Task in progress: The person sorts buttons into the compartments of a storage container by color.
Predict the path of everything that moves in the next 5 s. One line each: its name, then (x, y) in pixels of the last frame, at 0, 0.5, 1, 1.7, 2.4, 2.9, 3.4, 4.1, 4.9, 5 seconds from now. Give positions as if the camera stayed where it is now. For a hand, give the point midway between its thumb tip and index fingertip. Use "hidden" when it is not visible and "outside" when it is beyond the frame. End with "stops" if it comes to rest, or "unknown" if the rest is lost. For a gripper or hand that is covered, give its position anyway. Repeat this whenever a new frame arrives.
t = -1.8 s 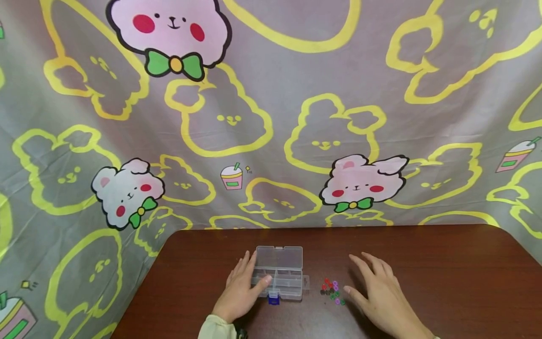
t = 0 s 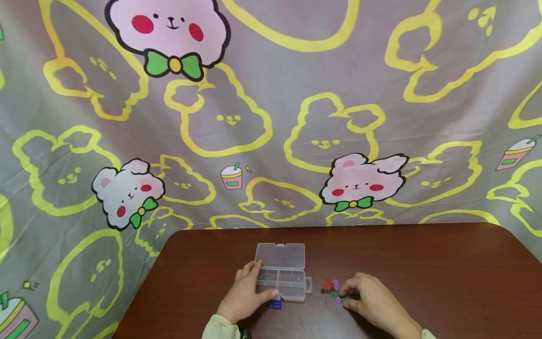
small green button: hidden hidden hidden (343, 302) (343, 301) (340, 294) (334, 289) (325, 285) (312, 283) (310, 282)
right hand: (342, 304) (342, 304) (343, 304) (346, 304) (345, 301) (341, 296) (336, 291) (327, 288) (313, 286) (311, 286)

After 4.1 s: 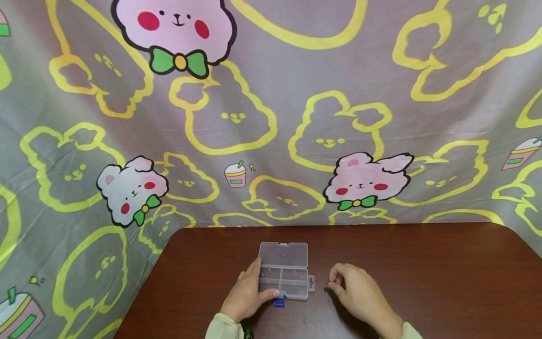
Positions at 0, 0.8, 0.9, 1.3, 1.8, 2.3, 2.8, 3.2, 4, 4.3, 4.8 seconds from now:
small green button: (329, 283) (316, 282) (314, 281) (307, 282) (300, 283) (295, 284) (293, 287) stops
right hand: (330, 286) (317, 284) (315, 284) (309, 284) (302, 285) (296, 287) (294, 288) (294, 289) (296, 286) (303, 284) (312, 285)

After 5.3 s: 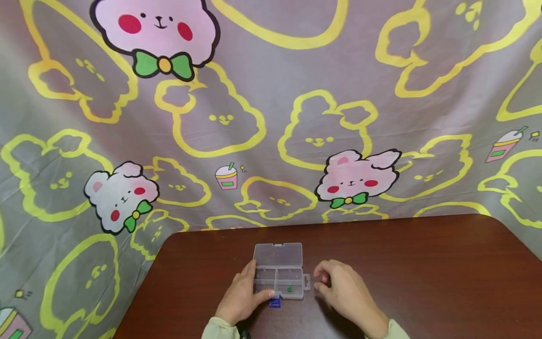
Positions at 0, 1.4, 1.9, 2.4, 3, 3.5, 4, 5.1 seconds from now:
right hand: (316, 285) (336, 288) (337, 290) (337, 290) (337, 290) (337, 291) (338, 290) (336, 284)

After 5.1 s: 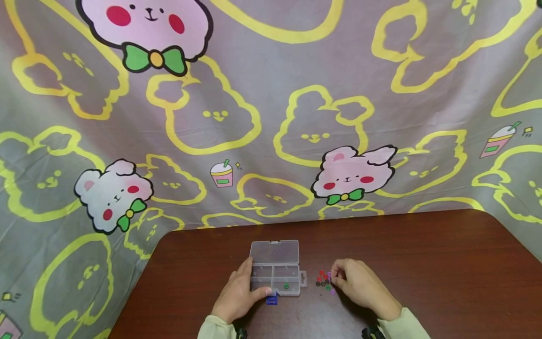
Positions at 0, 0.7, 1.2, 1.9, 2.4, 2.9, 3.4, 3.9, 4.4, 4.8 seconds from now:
small green button: (332, 279) (326, 279) (320, 278) (312, 276) (307, 276) (300, 276) (296, 277) (291, 279) (289, 280) (287, 281)
right hand: (333, 280) (328, 281) (321, 280) (313, 278) (307, 277) (301, 278) (297, 279) (293, 281) (290, 282) (288, 283)

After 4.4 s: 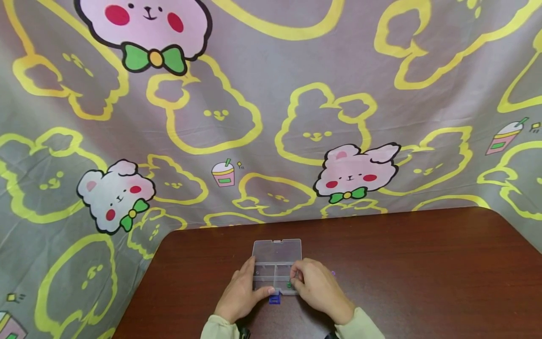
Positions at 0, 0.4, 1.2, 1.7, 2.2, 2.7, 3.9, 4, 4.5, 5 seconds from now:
right hand: (292, 281) (291, 282) (289, 284) (289, 285) (288, 284) (290, 283) (306, 279) (307, 279) (315, 278) (321, 278)

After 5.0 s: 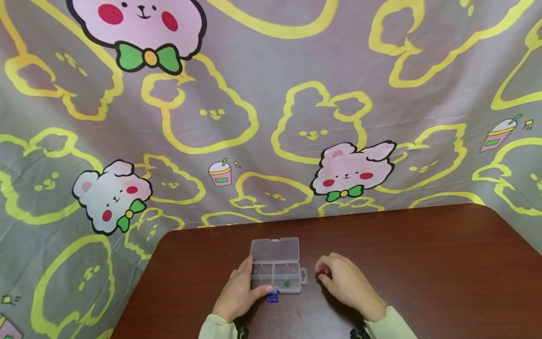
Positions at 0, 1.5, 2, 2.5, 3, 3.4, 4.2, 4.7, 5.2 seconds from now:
right hand: (319, 276) (330, 284) (330, 285) (331, 286) (331, 286) (331, 285) (329, 286) (325, 285) (322, 283)

